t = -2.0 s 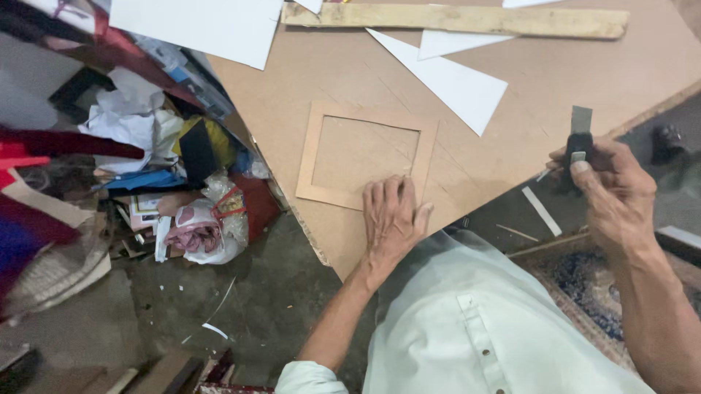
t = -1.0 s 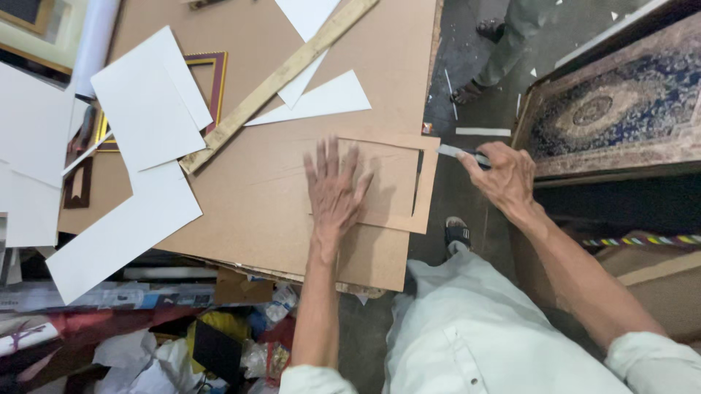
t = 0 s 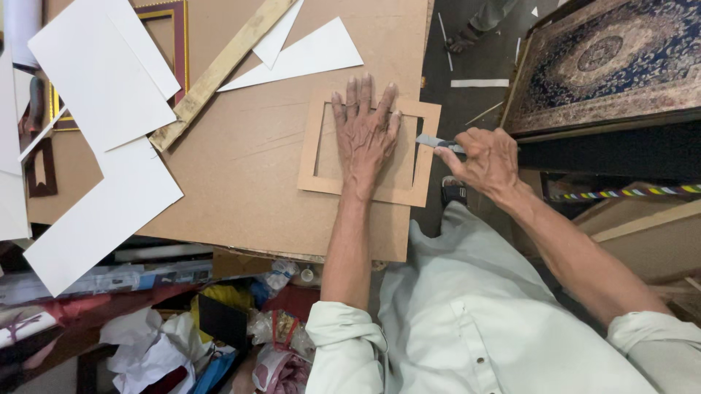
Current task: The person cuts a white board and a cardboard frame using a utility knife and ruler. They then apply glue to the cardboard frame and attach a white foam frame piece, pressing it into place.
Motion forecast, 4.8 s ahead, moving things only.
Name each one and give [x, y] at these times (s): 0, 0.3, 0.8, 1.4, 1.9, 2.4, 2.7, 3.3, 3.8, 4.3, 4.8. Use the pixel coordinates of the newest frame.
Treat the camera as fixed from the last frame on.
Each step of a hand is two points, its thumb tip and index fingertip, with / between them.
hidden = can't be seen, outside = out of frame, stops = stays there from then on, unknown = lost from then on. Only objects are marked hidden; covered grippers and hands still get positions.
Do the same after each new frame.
brown cardboard frame: [369, 148] [371, 147] [390, 152] [392, 151] [389, 157] [403, 154] [394, 156] [375, 164] [374, 161] [387, 159] [390, 160]
black utility knife: [451, 147] [449, 178] [528, 139] [468, 116] [446, 173] [482, 178] [512, 163] [460, 136] [444, 204] [496, 158] [460, 136]
left hand: [398, 114]/[391, 84] [397, 116]/[391, 86] [364, 117]/[348, 120] [405, 109]/[409, 81] [403, 108]/[406, 81] [401, 105]/[388, 86] [346, 136]/[330, 141] [394, 135]/[399, 108] [392, 127]/[397, 104] [355, 145]/[340, 146] [386, 126]/[385, 96]
right hand: [440, 155]/[462, 150] [437, 189]/[455, 179] [513, 140]/[529, 145] [457, 126]/[480, 123] [437, 178]/[455, 173] [479, 182]/[493, 174] [503, 160]/[515, 159] [454, 140]/[476, 140] [437, 210]/[455, 201] [485, 160]/[505, 158] [450, 143]/[473, 145]

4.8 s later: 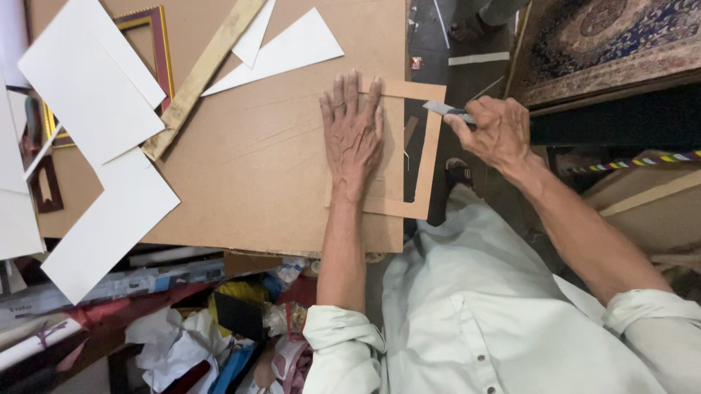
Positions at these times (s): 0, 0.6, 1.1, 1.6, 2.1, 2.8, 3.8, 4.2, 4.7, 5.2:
brown cardboard frame: [387, 144] [386, 144] [371, 139] [375, 146] [376, 146] [374, 152] [359, 144] [359, 147] [374, 145] [363, 142]
black utility knife: [458, 114] [527, 143] [508, 123] [450, 96] [437, 163] [516, 118] [432, 110] [438, 174] [500, 104] [458, 92]
left hand: [380, 109]/[377, 77] [447, 155]/[415, 132] [321, 137]/[324, 133] [379, 111]/[376, 79] [378, 110]/[379, 79] [336, 139]/[337, 117] [367, 105]/[355, 73] [367, 105]/[354, 74] [312, 147]/[310, 121] [349, 101]/[336, 69]
right hand: [449, 122]/[472, 122] [522, 145]/[530, 143] [505, 123]/[514, 123] [440, 101]/[462, 100] [431, 168]/[452, 163] [508, 116]/[522, 112] [427, 120]/[450, 115] [432, 183]/[452, 173] [492, 105]/[507, 102] [447, 92]/[469, 88]

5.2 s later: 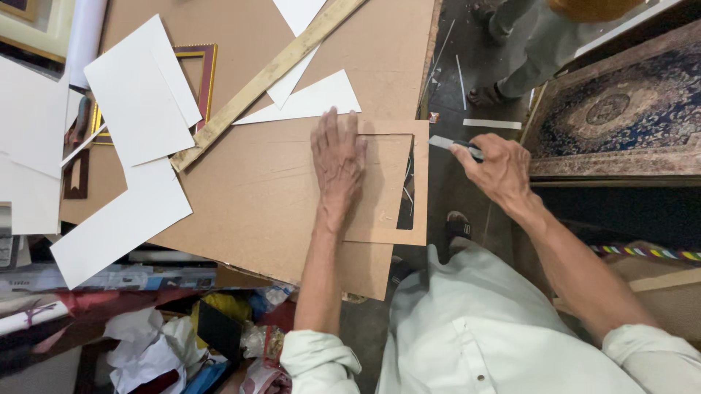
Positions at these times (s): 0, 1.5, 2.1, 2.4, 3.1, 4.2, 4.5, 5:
brown cardboard frame: [372, 182] [368, 177] [379, 169] [375, 167] [379, 163] [388, 152] [390, 151] [378, 165]
black utility knife: [464, 150] [503, 181] [451, 129] [445, 146] [435, 129] [433, 157] [434, 168] [456, 109]
left hand: [365, 143]/[357, 115] [330, 165]/[338, 142] [392, 132]/[394, 122] [392, 131]/[393, 122] [398, 129]/[399, 122] [402, 113]/[400, 120] [404, 113]/[401, 118] [397, 120]/[392, 112]
right hand: [454, 149]/[474, 148] [495, 172]/[511, 173] [444, 134]/[469, 134] [445, 161]/[467, 155] [434, 143]/[460, 138] [455, 167]/[467, 163] [450, 176]/[482, 177] [451, 135]/[451, 126]

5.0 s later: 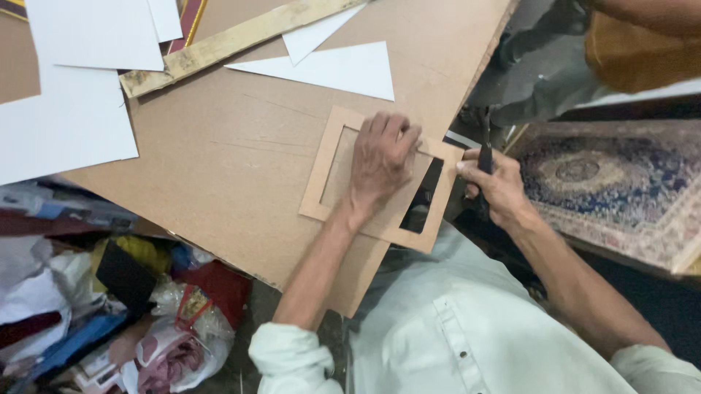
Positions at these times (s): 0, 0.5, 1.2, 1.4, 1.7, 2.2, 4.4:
brown cardboard frame: [380, 178] [368, 188] [332, 183] [287, 167] [280, 123] [305, 109] [334, 107]
black utility knife: [485, 156] [472, 155] [373, 52] outside outside stops
left hand: [418, 142]/[416, 132] [424, 158]/[426, 168] [390, 176]/[367, 157] [296, 175]/[272, 159] [202, 173]/[189, 163] [232, 173]/[220, 168] [500, 38]/outside
right hand: [460, 169]/[461, 159] [446, 161]/[438, 145] [382, 78]/[377, 59] outside [367, 56]/[329, 39] [337, 37]/[310, 23] outside

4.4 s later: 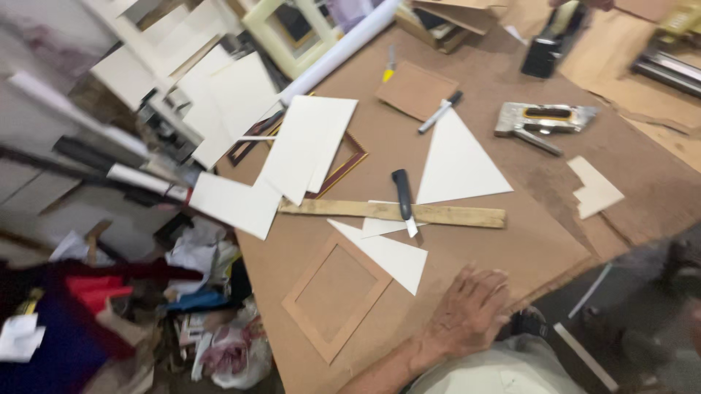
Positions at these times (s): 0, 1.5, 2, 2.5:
left hand: [505, 322]/[506, 282] [560, 184]/[547, 187] unknown
right hand: [669, 223]/[681, 207] [528, 93]/[529, 84] [552, 103]/[550, 99] [581, 113]/[585, 103]

